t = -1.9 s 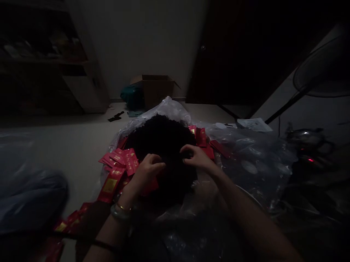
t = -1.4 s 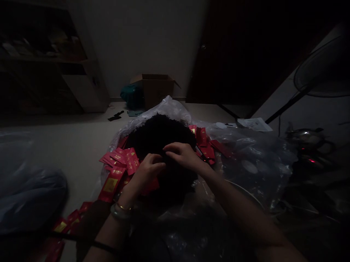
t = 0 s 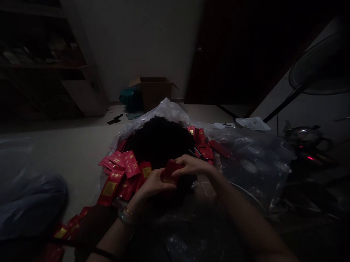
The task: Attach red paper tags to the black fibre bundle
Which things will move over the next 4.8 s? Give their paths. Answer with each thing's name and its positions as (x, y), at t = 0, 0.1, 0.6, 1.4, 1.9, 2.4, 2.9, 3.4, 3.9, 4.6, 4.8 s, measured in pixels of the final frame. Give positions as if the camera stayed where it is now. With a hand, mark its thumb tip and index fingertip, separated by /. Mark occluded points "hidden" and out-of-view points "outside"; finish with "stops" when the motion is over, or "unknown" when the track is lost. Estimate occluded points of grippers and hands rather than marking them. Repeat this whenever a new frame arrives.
red packet with gold label: (170, 174) (170, 173) (170, 175) (167, 178) (169, 180) (170, 181) (168, 174) (170, 172) (167, 171) (170, 178) (169, 179)
corded handheld heat sealer: (201, 156) (201, 156) (201, 156) (201, 156) (201, 156) (201, 156) (201, 156) (200, 154) (195, 157) (185, 163) (185, 163)
left hand: (175, 188)/(174, 177) (176, 187)/(175, 178) (175, 176)/(173, 168) (164, 164)/(164, 164) (164, 167)/(165, 167) (168, 165)/(168, 166) (175, 162)/(176, 164) (176, 165)/(177, 165) (173, 164)/(174, 163) (178, 172)/(177, 167) (178, 174)/(175, 169)
right hand: (172, 177)/(174, 177) (172, 177)/(175, 179) (170, 173)/(173, 176) (170, 167)/(172, 167) (173, 167)/(178, 167) (171, 164)/(174, 164) (168, 157)/(170, 159) (185, 152)/(188, 144) unknown

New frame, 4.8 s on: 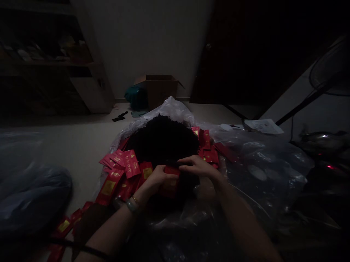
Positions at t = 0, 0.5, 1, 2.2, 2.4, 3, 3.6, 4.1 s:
corded handheld heat sealer: (187, 166) (187, 165) (186, 166) (184, 167) (184, 167) (184, 166) (200, 159) (203, 163)
left hand: (180, 177)/(177, 171) (179, 176)/(178, 172) (174, 163)/(173, 161) (172, 164)/(171, 162) (172, 164)/(171, 162) (172, 163)/(172, 161) (172, 163)/(170, 160) (168, 159)/(169, 161)
right hand: (179, 168)/(174, 164) (179, 168)/(176, 163) (178, 169)/(174, 163) (175, 169)/(172, 163) (175, 169)/(172, 163) (175, 169)/(172, 163) (191, 161)/(190, 160) (186, 155)/(184, 152)

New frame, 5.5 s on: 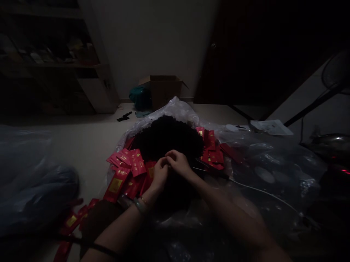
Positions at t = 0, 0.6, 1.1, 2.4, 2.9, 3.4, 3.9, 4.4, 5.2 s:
red packet with gold label: hidden (156, 181) (172, 161) (175, 159) (174, 165) (170, 164) (163, 162) (162, 160) (160, 158)
right hand: (165, 159)/(163, 158) (160, 184)/(160, 181) (180, 155)/(179, 146) (175, 158)/(172, 159) (175, 159)/(172, 165) (171, 165)/(168, 164) (179, 156)/(175, 152) (174, 192)/(166, 173) (170, 204)/(162, 173)

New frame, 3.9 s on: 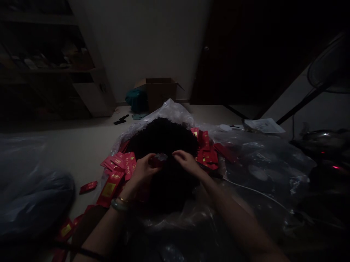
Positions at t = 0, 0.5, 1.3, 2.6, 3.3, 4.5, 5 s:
red packet with gold label: (156, 164) (156, 162) (154, 161) (164, 166) (164, 167) (161, 165) (161, 165)
left hand: (161, 167)/(159, 157) (161, 166)/(157, 156) (160, 163)/(156, 155) (166, 169)/(164, 159) (167, 171)/(165, 160) (167, 167)/(162, 157) (166, 167)/(162, 157)
right hand: (172, 157)/(169, 154) (169, 194)/(161, 175) (165, 207)/(157, 175) (181, 165)/(174, 157) (175, 164)/(167, 160) (176, 177)/(169, 171) (178, 163)/(172, 156)

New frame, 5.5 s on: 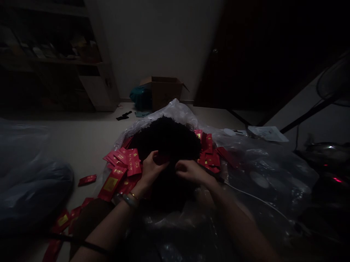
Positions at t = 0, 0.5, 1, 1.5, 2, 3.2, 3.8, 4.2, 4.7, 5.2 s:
red packet with gold label: (160, 161) (161, 161) (165, 164) (165, 164) (166, 165) (169, 171) (170, 173) (170, 176) (169, 169) (172, 174)
left hand: (168, 162)/(161, 153) (168, 163)/(160, 153) (169, 166)/(165, 157) (169, 167)/(165, 156) (169, 170)/(168, 154) (171, 175)/(172, 169) (170, 167)/(172, 164) (170, 163)/(171, 165) (173, 176)/(172, 166) (171, 181)/(174, 165)
right hand: (178, 173)/(174, 168) (174, 175)/(169, 174) (176, 162)/(171, 156) (176, 163)/(175, 163) (168, 172)/(168, 168) (173, 166)/(169, 165) (172, 168)/(173, 169) (172, 164)/(175, 164) (173, 161)/(173, 163) (177, 178)/(174, 177)

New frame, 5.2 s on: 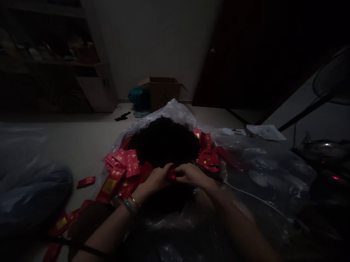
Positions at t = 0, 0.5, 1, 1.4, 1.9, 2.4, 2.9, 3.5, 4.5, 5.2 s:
red packet with gold label: (171, 175) (171, 174) (168, 168) (171, 171) (170, 174) (170, 174) (170, 174) (168, 169) (168, 174) (168, 178)
left hand: (171, 181)/(173, 165) (172, 180)/(173, 163) (172, 175)/(170, 157) (173, 165)/(174, 165) (171, 164)/(171, 162) (167, 164)/(159, 148) (167, 163)/(168, 164) (176, 174)/(174, 165) (174, 179)/(175, 172) (165, 178)/(167, 175)
right hand: (176, 178)/(173, 177) (176, 171)/(173, 171) (179, 161)/(176, 155) (173, 167)/(174, 168) (172, 164)/(174, 164) (172, 165)/(172, 165) (172, 165)/(172, 164) (174, 162)/(172, 160) (168, 176)/(167, 172) (170, 179)/(169, 177)

